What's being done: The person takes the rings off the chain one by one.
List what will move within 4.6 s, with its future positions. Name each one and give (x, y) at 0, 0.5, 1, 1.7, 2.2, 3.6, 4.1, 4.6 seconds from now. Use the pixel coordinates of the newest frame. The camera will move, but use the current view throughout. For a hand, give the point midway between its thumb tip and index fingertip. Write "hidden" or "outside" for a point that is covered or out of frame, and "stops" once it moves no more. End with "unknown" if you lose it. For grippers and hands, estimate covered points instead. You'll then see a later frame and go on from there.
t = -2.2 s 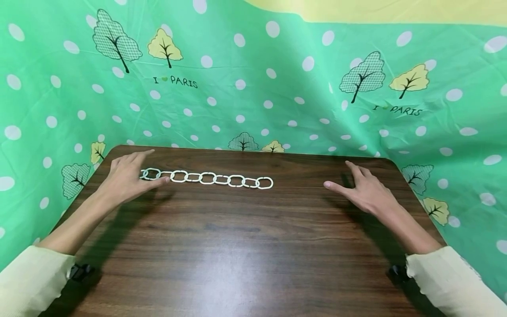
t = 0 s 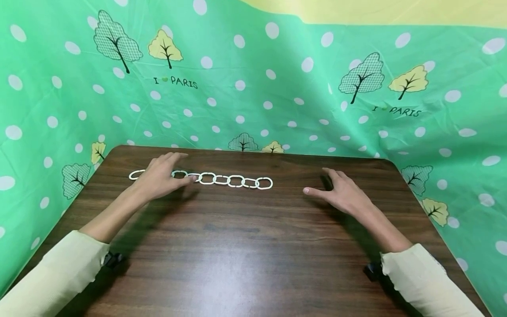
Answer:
left hand: (197, 167) (205, 168) (210, 171) (221, 176) (225, 178) (242, 181) (246, 184) (252, 184)

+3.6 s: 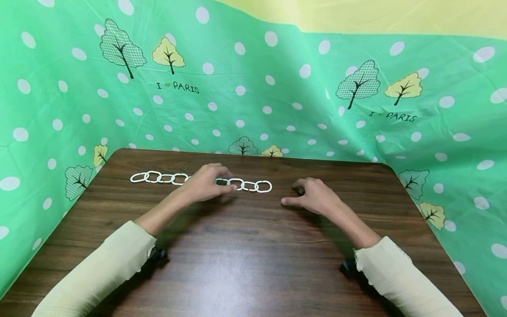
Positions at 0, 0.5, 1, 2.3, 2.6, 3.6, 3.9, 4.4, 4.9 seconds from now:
left hand: (241, 184) (246, 187) (252, 186) (262, 185) (265, 183) stops
right hand: (296, 195) (294, 194) (290, 194) (283, 191) (282, 189) (277, 186) (277, 187) (278, 185) (277, 179)

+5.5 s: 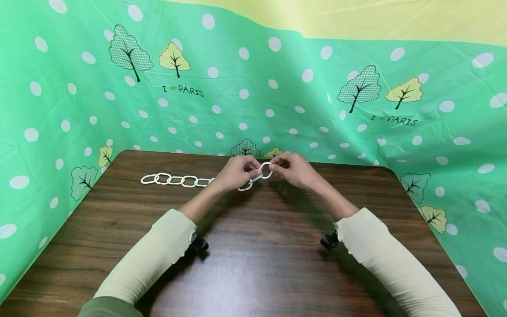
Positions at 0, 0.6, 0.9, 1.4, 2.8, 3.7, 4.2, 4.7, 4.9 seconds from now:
white plastic ring: (266, 170) (265, 164) (264, 164) (264, 165) (268, 175) (269, 181) stops
right hand: (278, 167) (276, 164) (275, 164) (275, 165) (281, 174) (280, 184) (280, 189) stops

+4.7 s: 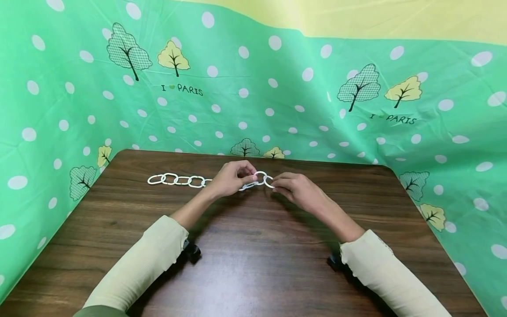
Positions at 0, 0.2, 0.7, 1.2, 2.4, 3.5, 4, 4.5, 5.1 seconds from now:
white plastic ring: (270, 181) (271, 181) (274, 184) (286, 188) (312, 187) (339, 186) (347, 185) stops
right hand: (280, 189) (281, 190) (286, 192) (299, 193) (325, 190) (353, 190) (361, 190) stops

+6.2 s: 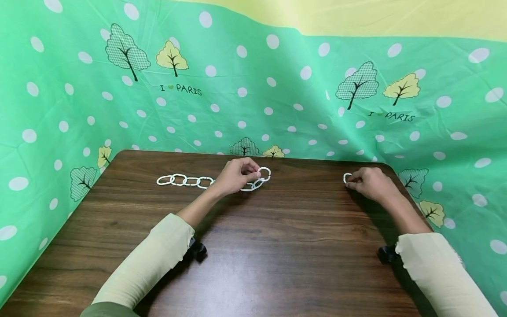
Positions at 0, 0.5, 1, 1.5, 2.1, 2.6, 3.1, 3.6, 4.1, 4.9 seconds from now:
right hand: (356, 184) (347, 183) (333, 183) (315, 181) (296, 179) (286, 179) (277, 179) stops

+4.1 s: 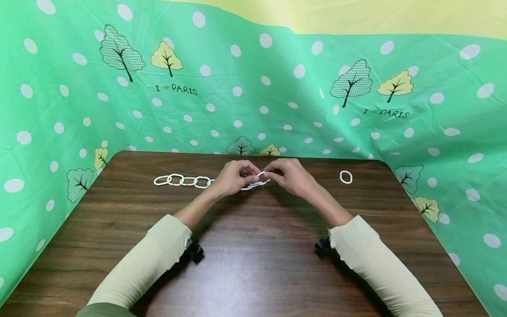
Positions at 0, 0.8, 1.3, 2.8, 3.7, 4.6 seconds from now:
white plastic ring: (263, 177) (263, 178) (264, 177) (269, 177) (272, 177) (284, 182)
right hand: (272, 175) (273, 174) (274, 173) (281, 176) (284, 177) (298, 182)

